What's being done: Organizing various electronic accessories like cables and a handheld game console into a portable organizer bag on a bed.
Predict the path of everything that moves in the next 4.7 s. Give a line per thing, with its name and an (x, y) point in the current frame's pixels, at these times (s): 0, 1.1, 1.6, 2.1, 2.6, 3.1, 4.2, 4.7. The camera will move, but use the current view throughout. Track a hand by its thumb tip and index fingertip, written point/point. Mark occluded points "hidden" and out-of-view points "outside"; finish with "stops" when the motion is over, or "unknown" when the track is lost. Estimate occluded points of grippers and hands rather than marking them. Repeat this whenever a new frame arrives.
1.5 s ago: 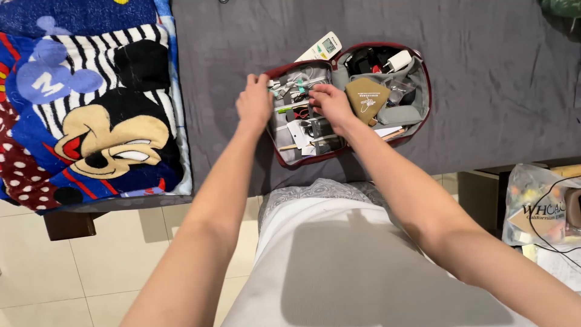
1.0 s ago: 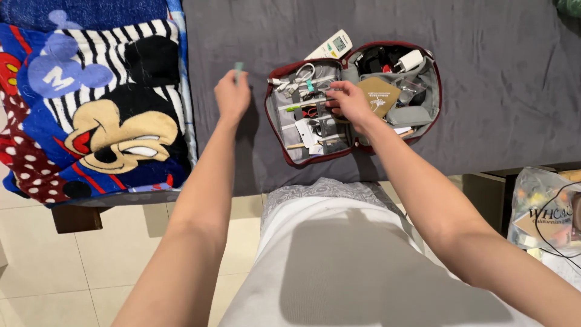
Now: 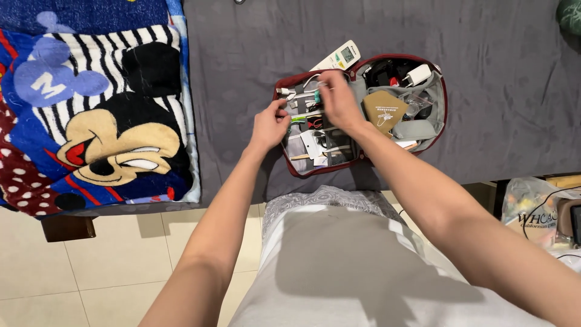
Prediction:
short white USB cable: (304, 94) (303, 100) (272, 120) (272, 118) (260, 114) (263, 99) (271, 120) (269, 124)
teal silicone cable tie: (282, 113) hidden hidden hidden (288, 127) stops
left hand: (287, 118)/(285, 102) (299, 89)/(297, 86) (267, 112)/(274, 110) (281, 114)/(278, 114) (262, 110)/(266, 103) (257, 80)/(271, 99) (265, 104)/(279, 107) (268, 114)/(275, 116)
right hand: (323, 87)/(320, 80) (329, 94)/(333, 94) (290, 117)/(292, 110) (290, 128)/(283, 121) (313, 103)/(310, 91) (320, 97)/(318, 89) (323, 102)/(322, 99) (322, 122)/(320, 102)

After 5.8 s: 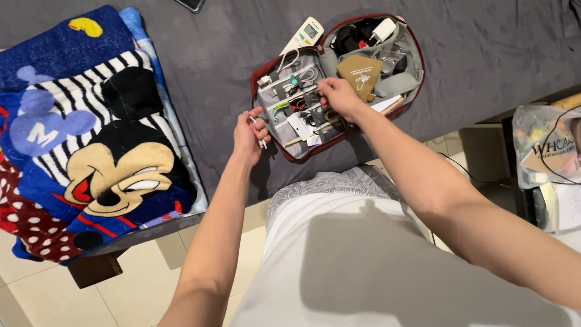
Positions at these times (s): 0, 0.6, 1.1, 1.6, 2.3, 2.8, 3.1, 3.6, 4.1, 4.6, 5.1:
short white USB cable: (257, 130) (264, 127) (295, 96) (362, 62) (327, 68) (292, 91) (303, 75) (311, 77) (313, 79) (299, 92) (298, 108)
tan zippered pouch: (360, 74) (360, 74) (360, 74) (373, 73) (350, 72) (310, 80) (322, 66) (331, 70) (332, 74) (316, 80) (315, 94)
small clear plastic packet: (391, 59) (391, 59) (391, 59) (391, 59) (407, 46) (413, 44) (395, 63) (396, 62) (388, 64) hidden hidden
clear bag of pink pieces: hidden hidden hidden hidden (378, 72) (378, 72) (378, 72) (378, 72) (378, 72) (378, 72) (361, 83)
left hand: (246, 113)/(260, 111) (256, 110)/(271, 107) (293, 85)/(311, 84) (387, 63)/(361, 52) (350, 67)/(345, 63) (302, 79)/(300, 89) (316, 60)/(313, 70) (325, 64)/(321, 70) (328, 67)/(325, 71) (310, 78)/(306, 92) (309, 94)/(305, 107)
right hand: (320, 86)/(316, 89) (333, 72)/(331, 75) (369, 48)/(364, 49) (414, 53)/(408, 43) (407, 52)/(406, 46) (413, 49)/(410, 45) (395, 68)/(395, 63) (399, 73)/(400, 58) (388, 83)/(401, 50) (411, 52)/(400, 38) (366, 94)/(358, 71)

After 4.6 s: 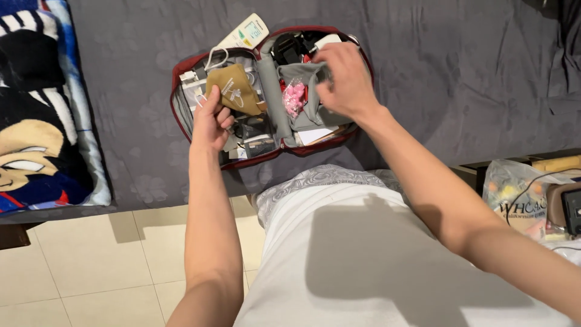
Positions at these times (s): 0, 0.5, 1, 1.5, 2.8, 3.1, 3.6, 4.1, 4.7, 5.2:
short white USB cable: (201, 100) (200, 118) (198, 126) (213, 124) (262, 128) (137, 145) (150, 187) (160, 184) (212, 155) (209, 167)
tan zippered pouch: (233, 89) (231, 107) (229, 114) (246, 111) (287, 129) (199, 132) (163, 157) (158, 175) (225, 216) (230, 222)
clear bag of pink pieces: (293, 98) (292, 102) (344, 58) (346, 78) (341, 86) stops
left hand: (217, 87)/(212, 101) (216, 104)/(211, 118) (212, 112)/(209, 128) (227, 111)/(225, 124) (287, 120)/(284, 122) (161, 123)/(143, 101) (177, 169)/(179, 166) (170, 161)/(181, 156) (247, 150)/(236, 125) (224, 152)/(234, 149)
right hand: (330, 82)/(317, 63) (297, 116)/(292, 87) (343, 58)/(340, 46) (344, 80)/(352, 93) (289, 120)/(292, 96) (236, 129)/(241, 86) (229, 142)/(232, 121) (203, 122)/(189, 108) (229, 110)/(233, 142) (284, 88)/(249, 91)

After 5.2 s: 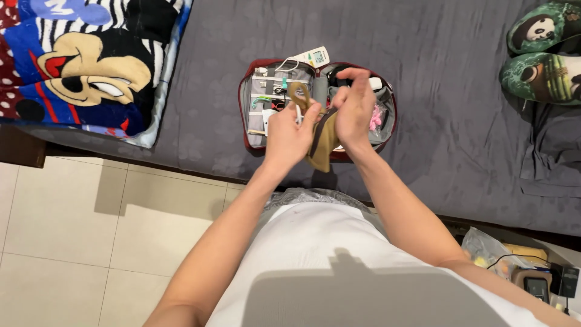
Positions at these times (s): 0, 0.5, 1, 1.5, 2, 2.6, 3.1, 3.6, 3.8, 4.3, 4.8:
short white USB cable: (299, 114) (278, 107) (269, 114) (256, 109) (271, 126) (271, 124) (259, 122) (230, 119) (224, 119) (205, 91) (275, 83)
tan zippered pouch: (320, 136) (308, 126) (317, 111) (292, 105) (297, 113) (300, 121) (295, 125) (276, 117) (272, 119) (235, 109) (228, 104)
teal silicone cable tie: hidden hidden hidden hidden hidden hidden hidden (301, 137) (307, 121) (308, 117) (345, 100)
left hand: (317, 104)/(317, 108) (299, 91)/(297, 92) (285, 104)/(285, 108) (278, 96)/(276, 78) (293, 115)/(288, 93) (290, 119)/(286, 97) (274, 111)/(277, 95) (247, 105)/(251, 92) (242, 105)/(246, 96) (219, 91)/(216, 94) (274, 76)/(282, 81)
right hand: (371, 75)/(339, 77) (307, 117)/(313, 106) (341, 99)/(345, 98) (325, 120)/(321, 112) (325, 125)/(308, 122) (306, 137)/(315, 131) (297, 140)/(291, 139) (305, 117)/(307, 130) (315, 103)/(309, 110) (314, 104)/(309, 103) (349, 86)/(342, 81)

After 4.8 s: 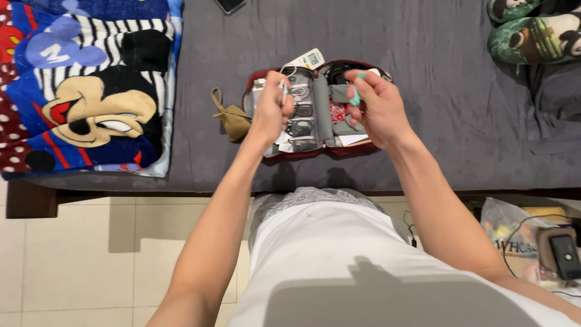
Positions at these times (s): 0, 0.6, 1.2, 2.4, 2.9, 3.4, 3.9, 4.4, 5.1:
short white USB cable: (284, 91) (324, 89) (382, 108) (364, 107) (304, 102) (260, 95) (257, 80) (302, 92) (345, 105)
teal silicone cable tie: (356, 94) (340, 77) (373, 114) (346, 111) (292, 92) (247, 77) (244, 86) (294, 86) (333, 103)
left hand: (282, 84)/(290, 87) (320, 89)/(325, 95) (372, 121)/(381, 113) (356, 127)/(363, 108) (294, 101)/(299, 89) (243, 91)/(245, 68) (231, 85)/(231, 74) (288, 86)/(294, 85) (328, 104)/(336, 106)
right hand: (358, 80)/(349, 76) (355, 88)/(353, 78) (388, 126)/(385, 113) (353, 123)/(360, 113) (299, 110)/(312, 100) (255, 101)/(264, 96) (265, 88)/(260, 84) (315, 89)/(303, 94) (335, 111)/(336, 104)

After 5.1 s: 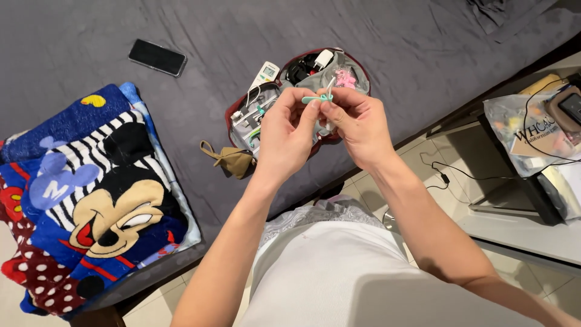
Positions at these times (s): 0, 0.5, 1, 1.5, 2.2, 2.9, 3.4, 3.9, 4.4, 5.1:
short white USB cable: (329, 94) (315, 88) (319, 97) (299, 84) (318, 59) (313, 61) (313, 58) (312, 60) (312, 84) (313, 82)
teal silicone cable tie: (319, 98) (308, 91) (306, 93) (290, 82) (307, 71) (318, 67) (322, 70) (330, 80) (329, 89) (332, 91)
left hand: (316, 101)/(323, 99) (303, 90)/(308, 88) (308, 94)/(312, 91) (292, 79)/(295, 76) (300, 78)/(305, 73) (307, 80)/(296, 62) (306, 83)/(302, 67) (317, 90)/(315, 77) (322, 101)/(319, 78) (325, 96)/(321, 92)
right hand: (323, 103)/(320, 97) (312, 93)/(313, 84) (314, 90)/(308, 91) (298, 89)/(290, 91) (311, 77)/(319, 76) (322, 73)/(316, 72) (332, 72)/(322, 87) (338, 81)/(359, 116) (335, 90)/(329, 106) (334, 90)/(328, 90)

